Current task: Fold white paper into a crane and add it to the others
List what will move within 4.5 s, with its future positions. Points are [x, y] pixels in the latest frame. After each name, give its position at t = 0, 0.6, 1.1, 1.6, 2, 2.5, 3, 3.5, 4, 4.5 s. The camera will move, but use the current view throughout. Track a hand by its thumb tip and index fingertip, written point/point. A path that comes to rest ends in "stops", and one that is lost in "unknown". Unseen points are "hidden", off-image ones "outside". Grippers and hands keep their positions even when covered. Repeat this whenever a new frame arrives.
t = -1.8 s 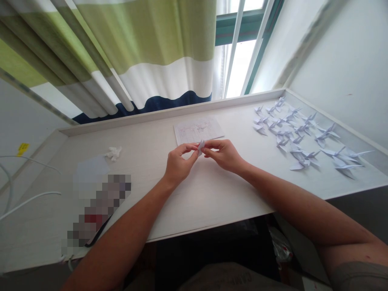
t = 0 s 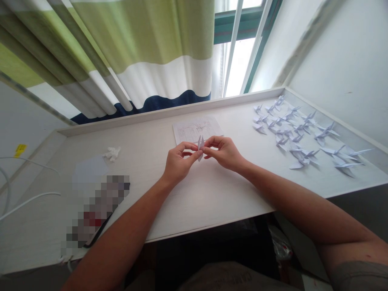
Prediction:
partly folded white paper crane: [200, 148] [198, 149] [200, 153] [200, 156] [201, 162] [201, 163] [201, 160] [201, 159] [200, 159] [195, 150]
left hand: [203, 151]/[198, 151] [202, 149]/[198, 146] [204, 151]/[199, 154] [206, 154]/[200, 158] [208, 158]/[200, 161] [209, 159]/[208, 163] [208, 156]/[205, 161] [208, 156]/[206, 159] [208, 156]/[205, 160] [199, 147]/[199, 152]
right hand: [198, 151]/[204, 150] [198, 151]/[200, 144] [200, 149]/[203, 152] [198, 151]/[201, 152] [199, 154]/[203, 155] [200, 152]/[207, 156] [198, 151]/[204, 156] [202, 147]/[203, 155] [201, 148]/[202, 155] [201, 152]/[196, 149]

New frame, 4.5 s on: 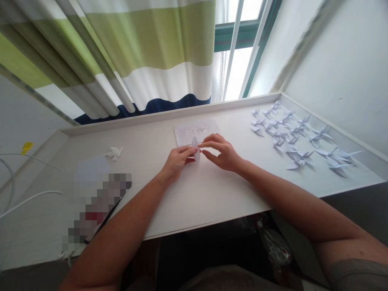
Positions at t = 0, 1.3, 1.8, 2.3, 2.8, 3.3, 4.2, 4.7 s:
partly folded white paper crane: [196, 150] [200, 155] [201, 158] [194, 149] [194, 145] [200, 148] [197, 145] [199, 144]
left hand: [200, 147]/[199, 151] [205, 153]/[204, 153] [206, 155]/[206, 157] [199, 147]/[198, 149] [200, 145]/[186, 149] [205, 150]/[205, 148] [196, 142]/[195, 150] [202, 147]/[202, 151]
right hand: [202, 151]/[196, 149] [200, 149]/[205, 153] [196, 151]/[204, 154] [196, 154]/[201, 152] [194, 155]/[197, 155] [201, 155]/[204, 158] [195, 151]/[200, 152] [197, 147]/[203, 152]

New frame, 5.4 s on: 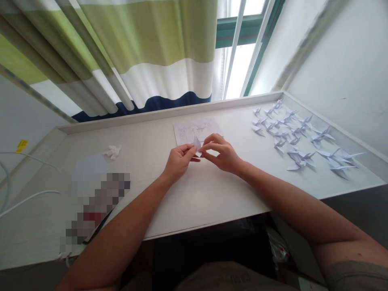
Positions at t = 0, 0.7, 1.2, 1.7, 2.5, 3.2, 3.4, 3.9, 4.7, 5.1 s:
right hand: [200, 153]/[200, 153] [202, 150]/[203, 151] [197, 152]/[202, 149] [200, 145]/[200, 147] [201, 151]/[202, 150] [200, 151]/[199, 149] [200, 149]/[200, 149] [201, 149]/[201, 147] stops

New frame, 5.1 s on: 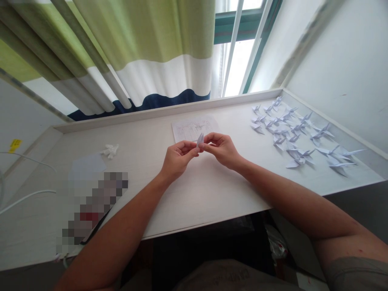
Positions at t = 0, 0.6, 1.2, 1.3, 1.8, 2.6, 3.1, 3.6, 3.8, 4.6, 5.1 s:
left hand: [203, 149]/[198, 147] [202, 147]/[199, 149] [205, 150]/[201, 153] [203, 148]/[199, 152] [203, 148]/[196, 148] [198, 145]/[191, 146] [199, 149]/[192, 145] [202, 150]/[192, 142] [202, 149]/[196, 145] [199, 152]/[194, 156] [200, 147]/[197, 147]

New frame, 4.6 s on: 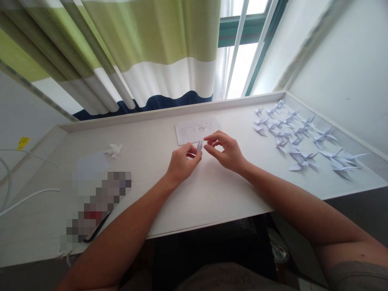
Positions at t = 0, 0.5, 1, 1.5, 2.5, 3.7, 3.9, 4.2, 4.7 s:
left hand: [202, 153]/[197, 157] [203, 148]/[200, 148] [204, 147]/[200, 149] [205, 147]/[202, 146] [200, 142]/[195, 143] [205, 146]/[202, 143] [206, 147]/[204, 147] [205, 147]/[202, 148] [206, 150]/[202, 150]
right hand: [204, 146]/[203, 143] [204, 146]/[206, 143] [203, 146]/[203, 141] [203, 144]/[205, 146] [201, 156]/[197, 157] [200, 147]/[203, 150] [203, 145]/[203, 138] [204, 145]/[201, 137] [204, 145]/[200, 141]

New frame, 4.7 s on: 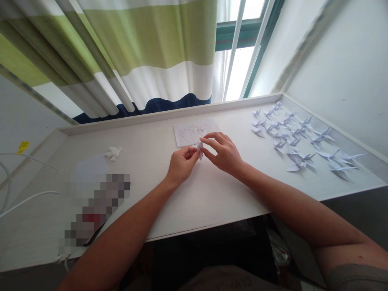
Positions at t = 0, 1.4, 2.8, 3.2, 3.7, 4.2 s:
left hand: [204, 152]/[201, 152] [200, 149]/[198, 149] [206, 152]/[201, 152] [207, 153]/[202, 155] [207, 153]/[206, 158] [208, 153]/[206, 157]
right hand: [202, 147]/[198, 143] [197, 153]/[202, 154] [200, 151]/[201, 151] [201, 151]/[203, 152] [201, 153]/[203, 155] [203, 150]/[206, 153]

